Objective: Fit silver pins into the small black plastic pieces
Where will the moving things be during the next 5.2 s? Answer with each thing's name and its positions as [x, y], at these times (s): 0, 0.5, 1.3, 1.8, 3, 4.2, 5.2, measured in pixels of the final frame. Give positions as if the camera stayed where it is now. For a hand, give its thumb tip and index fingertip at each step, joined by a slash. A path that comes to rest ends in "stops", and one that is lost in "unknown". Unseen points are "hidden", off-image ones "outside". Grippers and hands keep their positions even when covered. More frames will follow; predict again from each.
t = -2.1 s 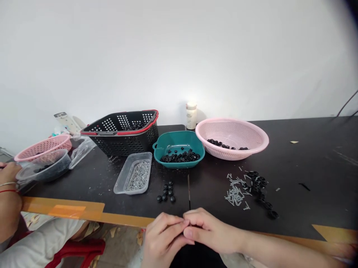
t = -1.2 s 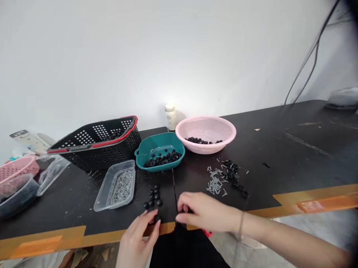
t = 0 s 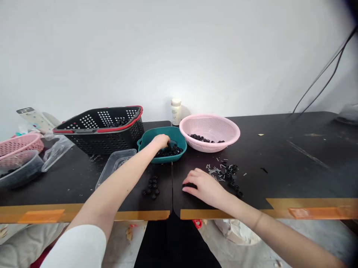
black plastic cap: hidden [185, 190] [185, 190] hidden hidden [176, 185] [174, 187]
small black plastic piece: hidden hidden [170, 186] [167, 186] [162, 185] [172, 188] [171, 189]
silver pin: hidden hidden [173, 179] [169, 186] [164, 184] hidden hidden
left hand: [171, 146]/[170, 142] [169, 148]/[168, 144] [168, 186]/[172, 183] [165, 186]/[169, 182] [160, 184]/[164, 184] [170, 193]/[172, 187] [170, 193]/[171, 188]
right hand: [184, 189]/[184, 186] [216, 157]/[218, 160] [175, 181]/[176, 178] [172, 188]/[177, 184] [179, 190]/[177, 181] [175, 191]/[172, 180] [173, 194]/[172, 186]

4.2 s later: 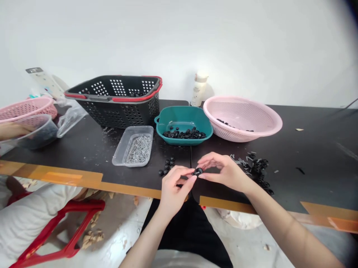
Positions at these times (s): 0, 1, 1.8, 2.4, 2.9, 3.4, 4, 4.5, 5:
black plastic cap: [199, 171] [197, 173] [196, 173] [194, 182] [196, 179] [195, 179] [199, 180] [198, 178] [199, 182]
small black plastic piece: [195, 173] [195, 174] [195, 174] [192, 183] [195, 179] [196, 180] [197, 180] [196, 177] [197, 181]
left hand: [194, 178]/[195, 172] [193, 178]/[194, 173] [193, 178]/[194, 175] [203, 187]/[196, 178] [198, 181]/[199, 173] [192, 179]/[194, 177] [197, 181]/[201, 174] [195, 179]/[198, 173] [199, 184]/[202, 176]
right hand: [201, 177]/[196, 165] [198, 180]/[196, 172] [197, 179]/[196, 173] [196, 186]/[195, 191] [198, 180]/[200, 177] [196, 182]/[192, 186] [202, 183]/[199, 180] [200, 181]/[197, 175] [201, 184]/[202, 192]

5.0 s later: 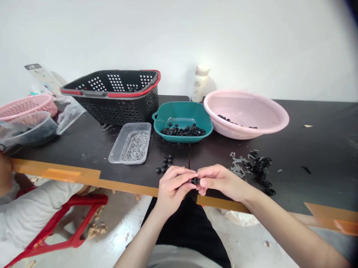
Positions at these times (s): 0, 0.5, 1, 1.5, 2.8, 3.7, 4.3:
black plastic cap: [196, 181] [194, 185] [193, 184] [194, 186] hidden [181, 174] [181, 197]
small black plastic piece: [194, 181] [192, 185] [192, 184] [192, 186] hidden hidden [180, 198]
left hand: [196, 183]/[199, 175] [201, 190]/[201, 181] [200, 188]/[200, 180] [202, 190]/[202, 183] [199, 187]/[196, 170] [181, 223]/[188, 219] [182, 227]/[187, 216]
right hand: [197, 184]/[198, 191] [196, 188]/[195, 192] [196, 187]/[197, 195] [196, 190]/[195, 193] [191, 175]/[192, 182] [181, 177]/[179, 175] [177, 209]/[175, 197]

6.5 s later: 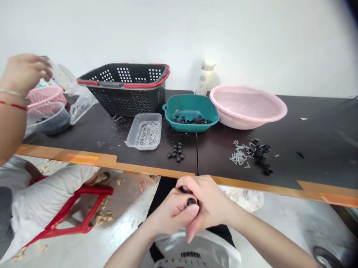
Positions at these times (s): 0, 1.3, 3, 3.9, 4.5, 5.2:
cluster of round black plastic pieces: [177, 152] [177, 152] [123, 36] hidden hidden hidden
black plastic cap: [191, 202] [187, 151] hidden hidden hidden hidden
left hand: [197, 205]/[187, 221] [184, 181]/[194, 189] unknown
right hand: [180, 246]/[180, 193] [190, 152]/[184, 149] [123, 15]/[114, 13] [255, 128]/[246, 132] [255, 135]/[256, 136] [210, 133]/[204, 133]

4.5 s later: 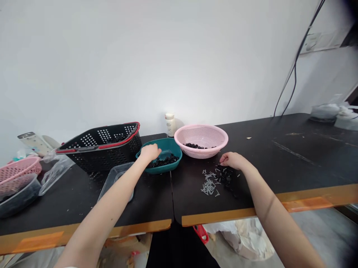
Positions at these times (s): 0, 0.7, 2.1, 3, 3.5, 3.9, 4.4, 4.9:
small black plastic piece: hidden [164, 192] [164, 206] [164, 195] [155, 187] [155, 190] [157, 191] [158, 193]
silver pin: hidden [167, 175] [164, 200] [166, 191] [157, 187] [157, 188] [159, 189] hidden
left hand: [162, 150]/[160, 149] [163, 190]/[165, 186] [171, 209]/[161, 210] [163, 193]/[166, 194] [154, 189]/[155, 185] [154, 190]/[155, 186] [157, 193]/[157, 190] [159, 195]/[158, 191]
right hand: [219, 161]/[221, 162] [168, 175]/[166, 175] [165, 202]/[169, 201] [167, 194]/[167, 198] [216, 164]/[216, 163] [210, 167]/[211, 166] [162, 190]/[163, 181] [161, 195]/[162, 187]

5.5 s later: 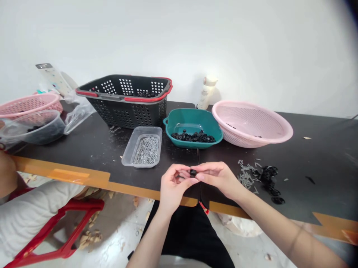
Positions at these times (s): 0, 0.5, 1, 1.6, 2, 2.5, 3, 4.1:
small black plastic piece: [191, 173] [193, 177] [191, 179] [192, 184] [192, 182] hidden hidden [176, 154]
black plastic cap: [194, 172] [195, 176] [194, 178] [195, 183] [194, 181] hidden hidden [176, 153]
left hand: [196, 179]/[189, 171] [200, 180]/[197, 170] [198, 181]/[195, 172] [200, 184]/[197, 176] [201, 182]/[198, 175] [191, 181]/[195, 175] [179, 163]/[181, 161] [200, 134]/[198, 131]
right hand: [197, 179]/[194, 168] [199, 179]/[197, 172] [198, 182]/[203, 179] [197, 184]/[199, 192] [196, 181]/[199, 190] [193, 179]/[193, 186] [246, 160]/[240, 159] [237, 163]/[233, 164]

